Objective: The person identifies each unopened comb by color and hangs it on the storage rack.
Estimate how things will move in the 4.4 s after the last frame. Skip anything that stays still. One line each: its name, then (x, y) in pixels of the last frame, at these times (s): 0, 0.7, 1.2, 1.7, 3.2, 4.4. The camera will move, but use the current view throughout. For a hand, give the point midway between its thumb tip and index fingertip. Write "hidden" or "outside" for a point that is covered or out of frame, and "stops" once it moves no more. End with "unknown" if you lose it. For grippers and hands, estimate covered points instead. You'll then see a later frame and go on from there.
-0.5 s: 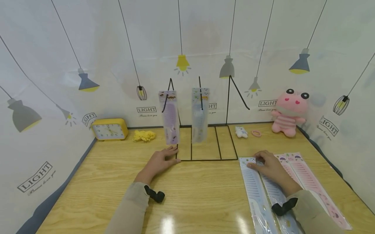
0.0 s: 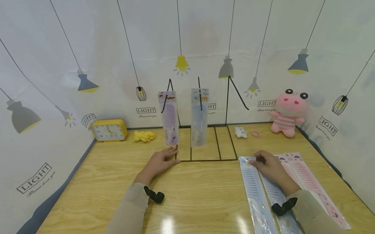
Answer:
blue comb in clear packet: (257, 198) (256, 194) (256, 190) (256, 175) (244, 138) (234, 127)
right hand: (249, 157) (250, 152) (252, 150) (258, 136) (251, 110) (239, 121)

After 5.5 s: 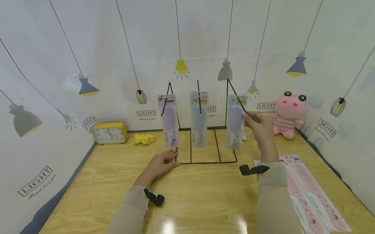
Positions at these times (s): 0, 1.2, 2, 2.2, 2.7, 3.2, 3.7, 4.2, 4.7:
blue comb in clear packet: (257, 162) (257, 162) (257, 162) (257, 162) (274, 197) (275, 196) (274, 196) (274, 191) (258, 171)
right hand: (242, 115) (260, 157) (261, 159) (261, 159) (262, 159) (262, 158) (262, 158) (265, 152) (252, 133)

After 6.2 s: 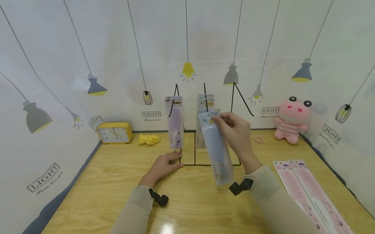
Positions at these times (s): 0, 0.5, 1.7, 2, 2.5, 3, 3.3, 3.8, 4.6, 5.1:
blue comb in clear packet: (216, 150) (214, 145) (206, 133) stops
pink comb in clear packet: (298, 197) (298, 197) (298, 197) (298, 197) (302, 195) (292, 183) (263, 155) (251, 143) (239, 123) (236, 121)
right hand: (214, 119) (212, 116) (276, 156) (277, 159) (279, 157) (271, 140) (264, 124) (256, 114) (244, 99) (254, 104)

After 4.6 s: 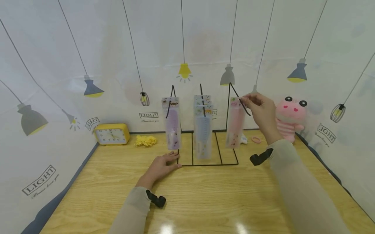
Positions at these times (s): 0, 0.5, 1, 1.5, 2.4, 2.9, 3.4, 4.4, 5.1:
pink comb in clear packet: (312, 190) (312, 190) (312, 190) (312, 190) (309, 189) (307, 187) (297, 174) (255, 146) hidden
right hand: (240, 100) (250, 104) (284, 139) (293, 158) (295, 163) (297, 161) (286, 142) (247, 125) unknown

